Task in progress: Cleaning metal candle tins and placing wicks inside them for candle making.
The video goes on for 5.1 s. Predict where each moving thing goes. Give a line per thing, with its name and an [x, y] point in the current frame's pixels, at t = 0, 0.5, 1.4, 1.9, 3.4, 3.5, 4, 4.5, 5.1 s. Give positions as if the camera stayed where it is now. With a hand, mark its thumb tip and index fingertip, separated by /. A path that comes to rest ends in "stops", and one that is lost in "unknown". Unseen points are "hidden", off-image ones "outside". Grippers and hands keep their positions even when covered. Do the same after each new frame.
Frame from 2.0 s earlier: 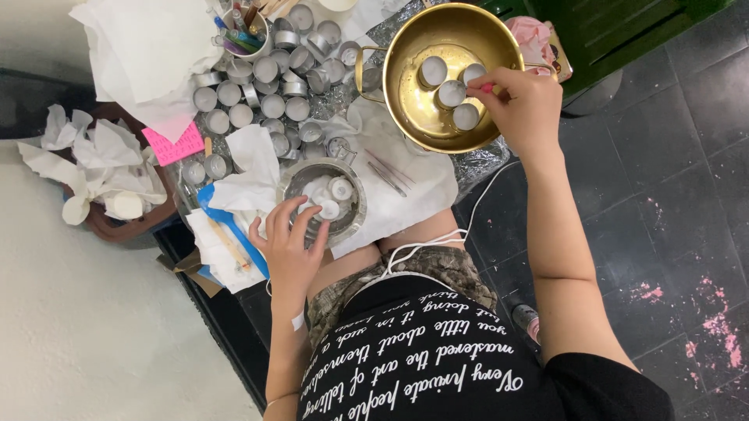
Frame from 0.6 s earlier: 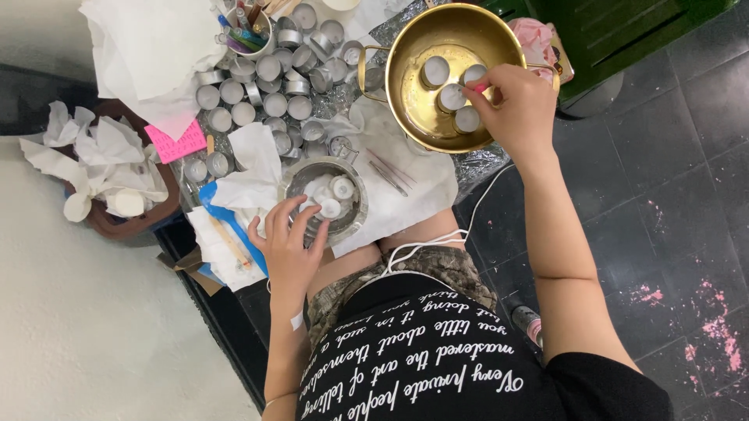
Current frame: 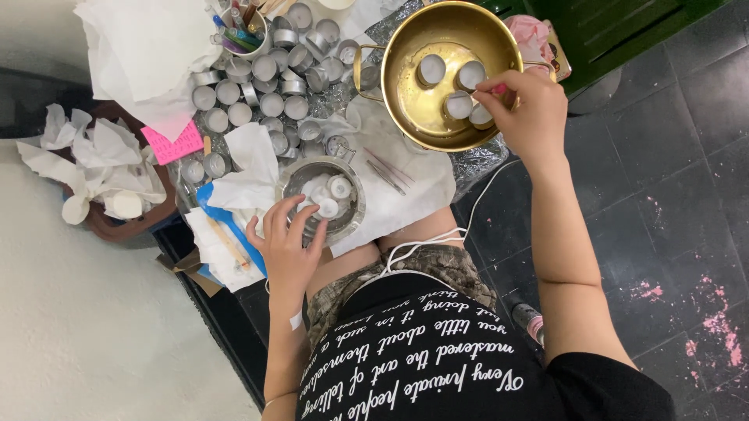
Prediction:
pink-handled needle tool: [494, 90] [498, 90] [483, 84] [473, 81] [521, 90] [519, 96] [534, 77] [520, 99] [526, 95]
tea light in metal tin: [480, 115] [478, 114] [478, 114] [478, 114] [476, 110] [482, 105] [475, 100] [466, 111] [465, 107]
tea light in metal tin: [459, 105] [458, 102] [458, 102] [453, 106] [432, 104] stops
right hand: [477, 95]/[484, 85] [482, 92]/[488, 83] [466, 77]/[472, 63] [471, 73]/[465, 62] [519, 85]/[520, 85] [515, 90]/[517, 89] [535, 72]/[534, 70] [518, 90]/[519, 87] [524, 86]/[525, 83]

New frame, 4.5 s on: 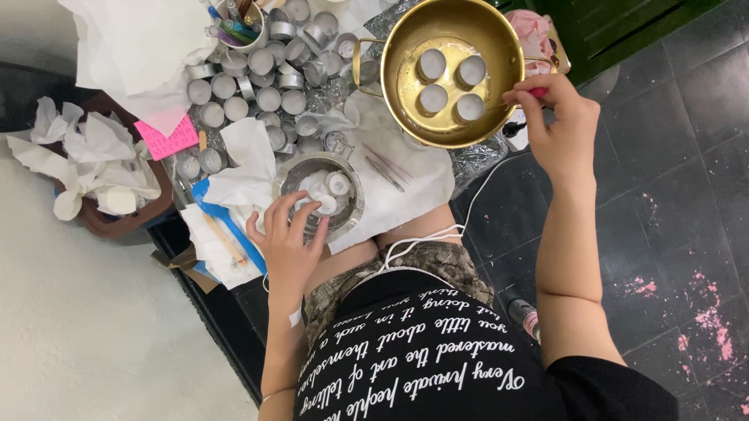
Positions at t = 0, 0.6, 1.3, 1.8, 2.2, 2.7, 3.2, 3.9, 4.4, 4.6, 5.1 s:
pink-handled needle tool: [524, 96] [531, 92] [542, 91] [500, 95] [495, 103] [525, 90] [518, 84] [485, 79] [484, 92] [483, 97] [489, 95]
tea light in metal tin: [469, 108] [469, 104] [466, 106] [468, 104] [468, 105] [471, 99] [472, 99] [470, 98] [463, 106] [459, 106] [456, 100]
right hand: [522, 87]/[523, 84] [529, 83]/[530, 80] [550, 83]/[549, 80] [493, 93]/[502, 87] [489, 103]/[495, 95] [528, 87]/[526, 75] [517, 85]/[516, 76] [487, 75]/[491, 74] [479, 92]/[493, 84] [478, 99]/[485, 91] [484, 97]/[497, 90]

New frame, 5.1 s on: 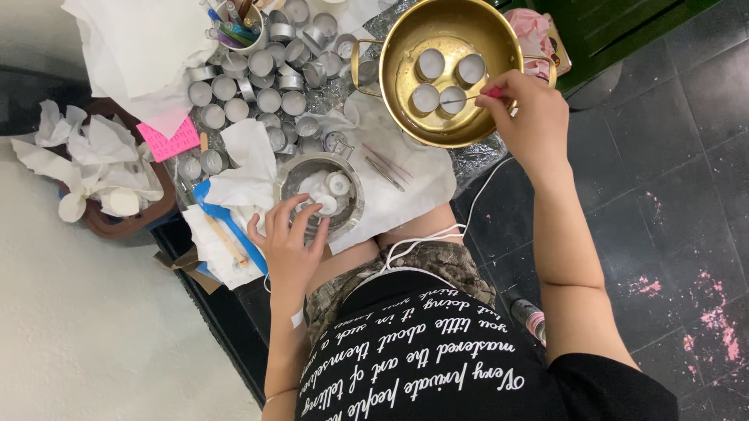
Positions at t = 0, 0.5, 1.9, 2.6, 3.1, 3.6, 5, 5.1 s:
pink-handled needle tool: [485, 94] [487, 93] [480, 96] [485, 91] [486, 94] [487, 92] [496, 82] [493, 84]
tea light in metal tin: [452, 99] [447, 100] [450, 108] [446, 107] [447, 110] [452, 114] [458, 106] [457, 106]
left hand: [326, 219]/[318, 207] [326, 220]/[317, 207] [325, 219]/[317, 208] [326, 221]/[316, 209] [326, 221]/[316, 209] [346, 233]/[322, 208] stops

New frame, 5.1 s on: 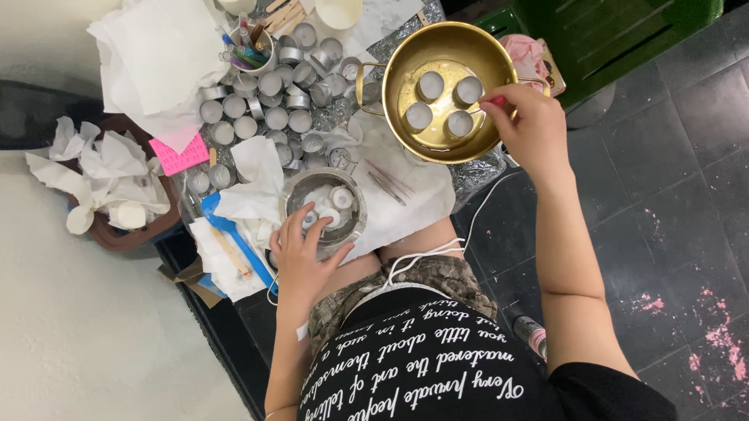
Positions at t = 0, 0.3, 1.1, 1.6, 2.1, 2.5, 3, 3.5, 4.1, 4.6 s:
pink-handled needle tool: [493, 103] [490, 110] [497, 107] [495, 110] [499, 109] [481, 112] [498, 102] [487, 101] [486, 115] [480, 113]
right hand: [483, 105]/[490, 96] [482, 111]/[486, 104] [486, 106]/[490, 98] [480, 107]/[486, 102] [495, 106]/[494, 94] [474, 109]/[481, 100] [487, 99]/[495, 84] [475, 105]/[486, 89] [476, 114]/[478, 104] [463, 119]/[477, 113]

